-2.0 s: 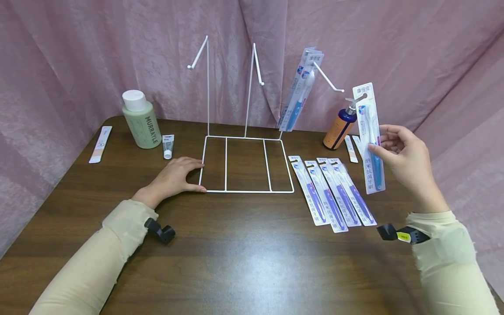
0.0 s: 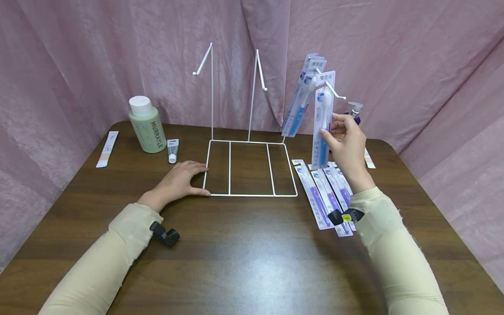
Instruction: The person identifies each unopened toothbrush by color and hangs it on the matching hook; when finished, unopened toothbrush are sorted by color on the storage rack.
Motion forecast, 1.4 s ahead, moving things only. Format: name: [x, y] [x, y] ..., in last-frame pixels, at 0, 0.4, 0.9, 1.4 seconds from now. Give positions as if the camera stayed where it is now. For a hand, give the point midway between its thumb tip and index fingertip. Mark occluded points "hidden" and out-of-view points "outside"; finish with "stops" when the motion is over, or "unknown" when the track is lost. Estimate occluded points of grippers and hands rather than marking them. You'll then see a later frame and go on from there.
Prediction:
blue toothbrush in blister pack: [322, 121] [317, 115] [313, 108] [310, 108]
right hand: [323, 123] [318, 117] [314, 111] [311, 111]

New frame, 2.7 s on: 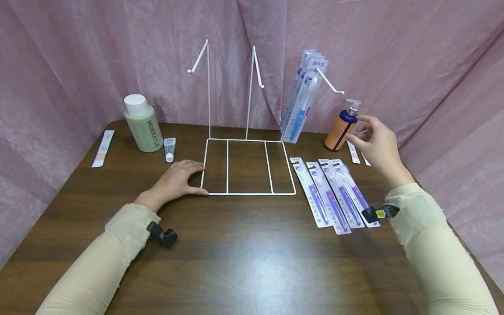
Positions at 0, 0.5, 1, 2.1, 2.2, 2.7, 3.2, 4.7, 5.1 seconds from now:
purple toothbrush in blister pack: [354, 192] [354, 192] [354, 192] [355, 193] [355, 193] [356, 192] [364, 185] [335, 122] [298, 127]
right hand: [348, 126] [359, 152] [355, 175] [352, 192] [352, 193] [352, 192] [361, 184] [338, 134] [300, 136]

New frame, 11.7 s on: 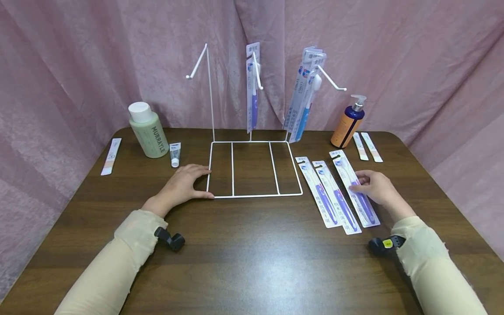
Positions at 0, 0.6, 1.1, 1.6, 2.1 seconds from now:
purple toothbrush in blister pack: [354, 189] [366, 162] [373, 133] [355, 121] [302, 126]
right hand: [349, 181] [364, 155] [373, 133] [354, 126] [305, 129]

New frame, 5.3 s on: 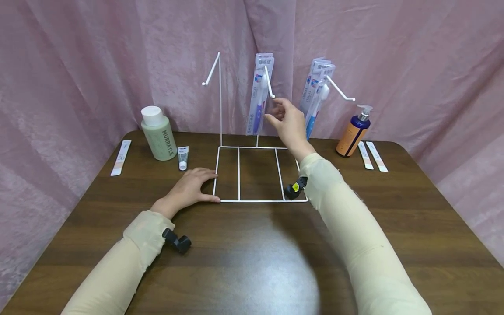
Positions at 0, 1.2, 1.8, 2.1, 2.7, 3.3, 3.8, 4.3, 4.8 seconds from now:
purple toothbrush in blister pack: [341, 205] [341, 205] [341, 205] [341, 205] [341, 205] [343, 204] [344, 205] [346, 203] [356, 186]
right hand: [266, 109] [323, 157] [335, 183] [335, 191] [334, 197] [336, 198] [337, 199] [339, 197] [352, 179]

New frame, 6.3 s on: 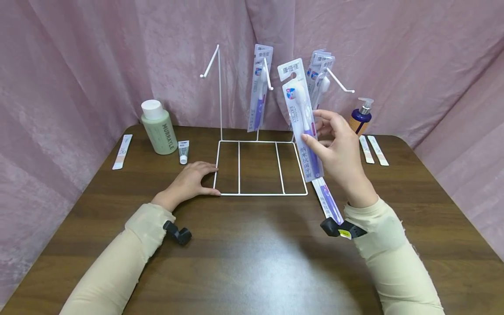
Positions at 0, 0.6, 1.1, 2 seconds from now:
purple toothbrush in blister pack: [302, 122] [281, 128] [273, 114] [266, 100]
right hand: [306, 125] [283, 130] [275, 116] [268, 102]

